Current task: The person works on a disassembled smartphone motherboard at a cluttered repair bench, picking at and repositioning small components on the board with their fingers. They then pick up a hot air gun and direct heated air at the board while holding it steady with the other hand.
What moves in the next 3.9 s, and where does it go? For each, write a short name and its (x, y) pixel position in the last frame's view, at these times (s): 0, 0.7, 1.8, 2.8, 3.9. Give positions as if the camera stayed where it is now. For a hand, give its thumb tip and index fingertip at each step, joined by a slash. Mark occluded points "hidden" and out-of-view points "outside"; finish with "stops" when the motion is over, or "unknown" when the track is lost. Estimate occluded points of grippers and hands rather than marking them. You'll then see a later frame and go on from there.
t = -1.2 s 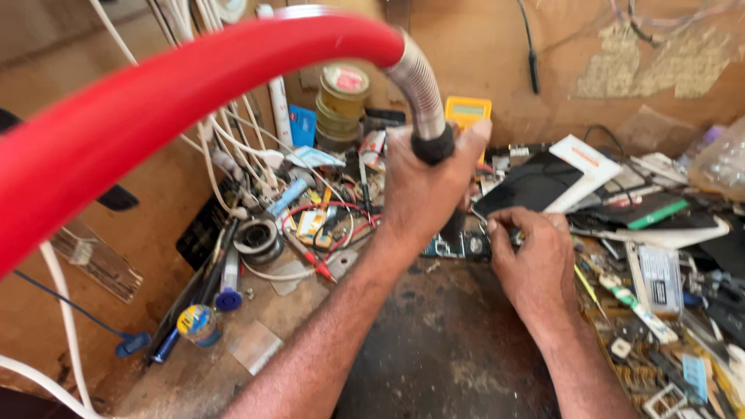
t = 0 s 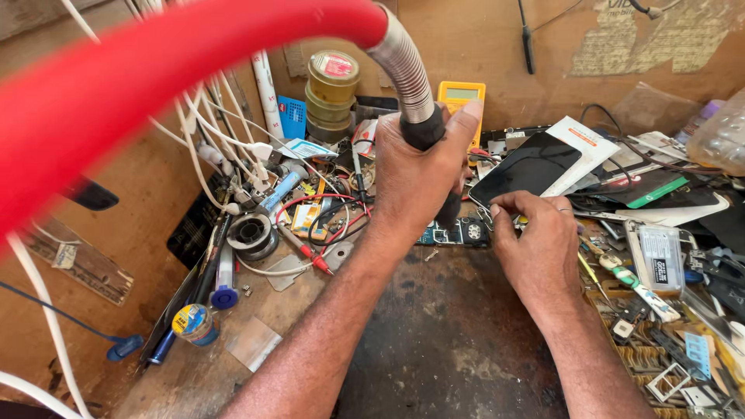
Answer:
black hot air gun with red hose: (431, 157) (423, 150) (423, 154) (425, 155) (400, 148)
left hand: (466, 105)/(454, 145) (460, 103)/(448, 139) (462, 106)/(450, 144) (467, 106)/(449, 143) (442, 95)/(429, 129)

